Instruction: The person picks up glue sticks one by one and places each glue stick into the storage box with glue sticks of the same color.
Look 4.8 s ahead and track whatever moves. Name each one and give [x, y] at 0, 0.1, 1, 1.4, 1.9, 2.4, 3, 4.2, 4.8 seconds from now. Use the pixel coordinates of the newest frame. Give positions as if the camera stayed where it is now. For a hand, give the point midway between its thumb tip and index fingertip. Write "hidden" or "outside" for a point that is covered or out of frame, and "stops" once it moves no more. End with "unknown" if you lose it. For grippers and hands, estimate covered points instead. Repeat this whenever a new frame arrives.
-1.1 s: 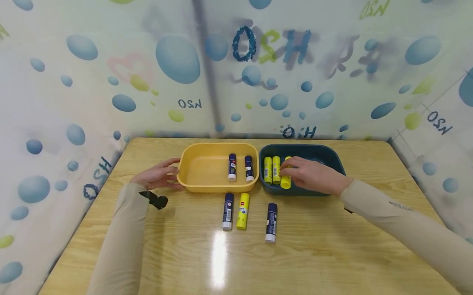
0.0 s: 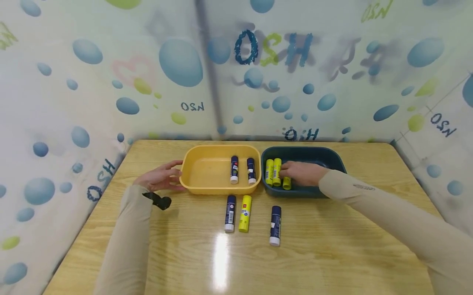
left hand: [179, 168] [180, 168] [180, 167] [176, 167] [173, 180] [185, 201] [213, 212] [234, 224] [235, 225]
right hand: [281, 181] [281, 182] [318, 168] [334, 163] stops

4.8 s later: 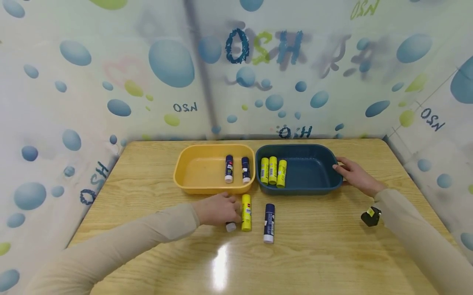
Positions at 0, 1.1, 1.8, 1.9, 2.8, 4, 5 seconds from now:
navy glue stick with white base: [231, 216] [229, 172] [223, 165] [223, 165] [217, 170] hidden [224, 167]
yellow glue stick: [246, 212] [246, 212] [246, 212] [246, 212] [246, 212] [246, 212] [258, 214]
left hand: [230, 224] [222, 181] [216, 172] [216, 172] [215, 177] [230, 176] [254, 218]

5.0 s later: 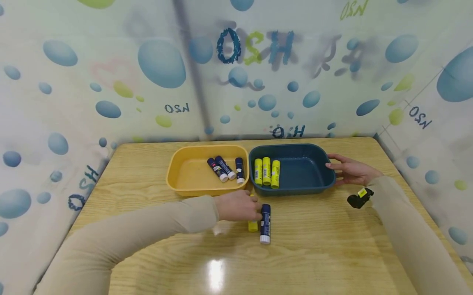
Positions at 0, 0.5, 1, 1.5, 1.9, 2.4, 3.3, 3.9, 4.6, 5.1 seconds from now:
yellow glue stick: [253, 215] [252, 214] [259, 212] [281, 205] [282, 192] [282, 179] [283, 178] stops
left hand: [249, 219] [252, 222] [256, 218] [276, 208] [278, 199] [277, 184] [286, 182] [286, 176] [271, 179] [260, 198]

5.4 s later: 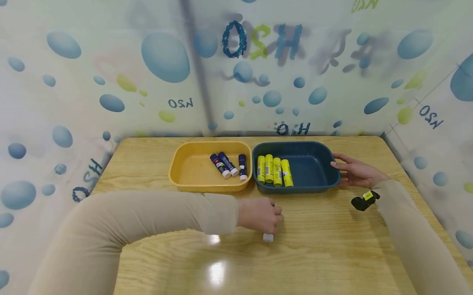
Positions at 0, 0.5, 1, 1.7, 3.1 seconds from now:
navy glue stick with white base: [268, 222] [267, 220] [268, 220] [263, 211] [212, 168]
left hand: [263, 226] [263, 231] [266, 231] [259, 222] [209, 174]

